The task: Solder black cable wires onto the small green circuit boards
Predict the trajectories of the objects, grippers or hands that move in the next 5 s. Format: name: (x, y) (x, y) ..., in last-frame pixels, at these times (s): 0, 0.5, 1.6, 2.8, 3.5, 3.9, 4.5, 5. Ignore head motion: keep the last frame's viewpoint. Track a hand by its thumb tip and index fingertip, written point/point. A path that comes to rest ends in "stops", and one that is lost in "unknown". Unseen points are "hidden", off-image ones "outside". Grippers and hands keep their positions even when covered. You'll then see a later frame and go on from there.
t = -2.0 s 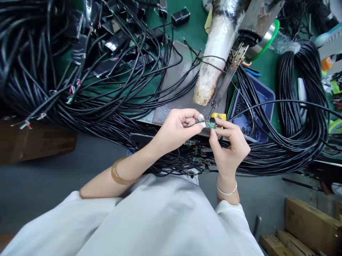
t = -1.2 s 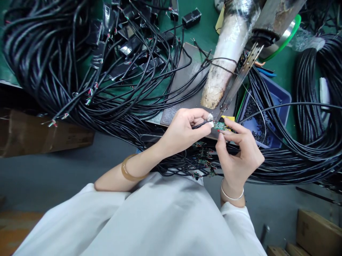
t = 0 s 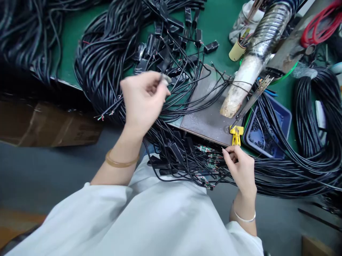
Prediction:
small green circuit board with black lead: hidden hidden hidden hidden (225, 147) (229, 142) (233, 141) (234, 137)
black cable with stripped wires: (162, 77) (194, 107) (213, 131) (212, 132) (216, 135) (209, 129) (216, 128) (212, 135)
left hand: (164, 80)/(168, 82) (193, 113)/(192, 118) (226, 153)/(219, 156) (226, 140)/(214, 145) (231, 145)/(216, 150) (227, 141)/(217, 140) (223, 136)/(220, 136) (226, 142)/(226, 142)
right hand: (224, 152)/(226, 155) (224, 152)/(226, 155) (285, 147)/(287, 143) unknown

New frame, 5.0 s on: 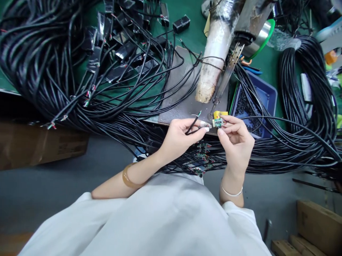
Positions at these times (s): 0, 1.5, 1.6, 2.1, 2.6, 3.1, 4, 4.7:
small green circuit board with black lead: (217, 123) (216, 115) (214, 116) (215, 113) (236, 132) (216, 126) (213, 122) (213, 120)
black cable with stripped wires: (193, 124) (194, 112) (193, 112) (194, 111) (203, 132) (196, 129) (195, 125) (194, 121)
left hand: (209, 130)/(210, 130) (208, 119)/(204, 123) (206, 119)/(203, 123) (206, 119)/(204, 123) (216, 134)/(211, 134) (209, 132)/(207, 133) (207, 127)/(203, 135) (207, 123)/(203, 129)
right hand: (218, 130)/(221, 134) (213, 127)/(216, 130) (212, 127)/(215, 130) (214, 125)/(215, 128) (240, 129)/(245, 133) (221, 127)/(223, 131) (217, 127)/(218, 128) (223, 133)/(224, 128)

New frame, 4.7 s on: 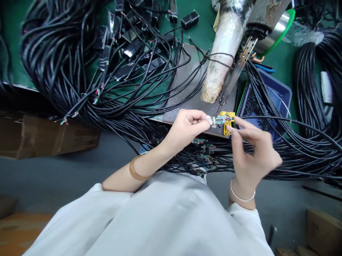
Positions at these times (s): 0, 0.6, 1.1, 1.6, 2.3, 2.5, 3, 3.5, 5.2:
left hand: (213, 124)/(208, 130) (215, 119)/(211, 125) (214, 119)/(213, 124) (213, 121)/(209, 129) (215, 120)/(212, 126) (215, 119)/(213, 125) (215, 122)/(212, 127) (215, 122)/(211, 128) (208, 129)/(206, 134)
right hand: (229, 135)/(230, 131) (221, 128)/(224, 131) (220, 128)/(222, 130) (220, 129)/(223, 131) (219, 125)/(222, 130) stops

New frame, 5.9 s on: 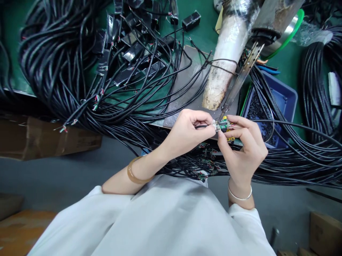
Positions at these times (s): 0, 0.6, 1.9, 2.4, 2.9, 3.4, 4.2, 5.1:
small green circuit board with black lead: (223, 125) (220, 133) hidden hidden hidden hidden hidden hidden
small green circuit board with black lead: hidden hidden (220, 153) (223, 151) (223, 141) (220, 137) (220, 132) (222, 128)
black cable with stripped wires: (203, 126) (201, 134) hidden hidden hidden hidden hidden hidden
black cable with stripped wires and adapter box: hidden hidden (104, 83) hidden (197, 135) (197, 138) (198, 135) (201, 131)
left hand: (214, 129)/(212, 136) (213, 136)/(211, 141) (108, 87)/(105, 90) unknown
right hand: (221, 133)/(223, 137) (226, 133)/(227, 135) (225, 153)/(229, 151) (228, 152)/(231, 151) (229, 139)/(231, 141) (227, 134)/(227, 136) (238, 148)/(246, 141) (221, 135)/(223, 140)

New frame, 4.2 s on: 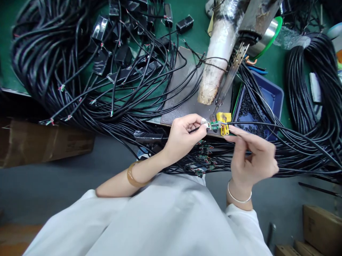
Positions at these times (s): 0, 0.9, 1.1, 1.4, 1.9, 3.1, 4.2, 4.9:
small green circuit board with black lead: (215, 126) (217, 122) (217, 123) (217, 123) (217, 121) (217, 121) (217, 121) (228, 136)
black cable with stripped wires and adapter box: (194, 129) (198, 125) (197, 126) (196, 127) (196, 124) (197, 124) (197, 122) (203, 139)
left hand: (207, 127)/(206, 131) (210, 121)/(210, 125) (209, 123)/(209, 126) (211, 123)/(209, 129) (211, 124)/(208, 131) (211, 122)/(210, 125) (210, 121)/(209, 125) (217, 144)/(214, 135)
right hand: (232, 140)/(239, 131) (217, 129)/(218, 132) (214, 132)/(217, 135) (216, 131)/(219, 134) (216, 129)/(219, 134) (214, 127)/(217, 131) (214, 130)/(217, 134) (229, 138)/(232, 141)

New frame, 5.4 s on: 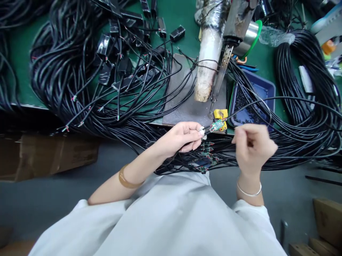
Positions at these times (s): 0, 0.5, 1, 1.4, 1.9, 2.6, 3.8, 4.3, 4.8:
small green circuit board with black lead: (217, 125) (221, 123) (219, 119) (219, 118) (215, 119) (216, 119) (215, 120) (215, 121) (218, 124)
black cable with stripped wires and adapter box: (200, 133) (201, 130) (201, 127) (201, 126) (201, 126) (199, 126) (198, 127) (198, 127) (199, 130)
left hand: (210, 134)/(201, 140) (210, 132)/(208, 136) (208, 129)/(204, 133) (209, 128)/(205, 131) (209, 127)/(204, 130) (209, 126)/(205, 131) (210, 127)/(205, 131) (209, 127)/(206, 132) (208, 130)/(208, 132)
right hand: (229, 130)/(231, 129) (246, 125)/(244, 129) (236, 116)/(237, 117) (244, 115)/(245, 115) (249, 115)/(248, 113) (233, 124)/(229, 122) (218, 131)/(217, 128) (215, 131)/(215, 125) (221, 131)/(219, 130)

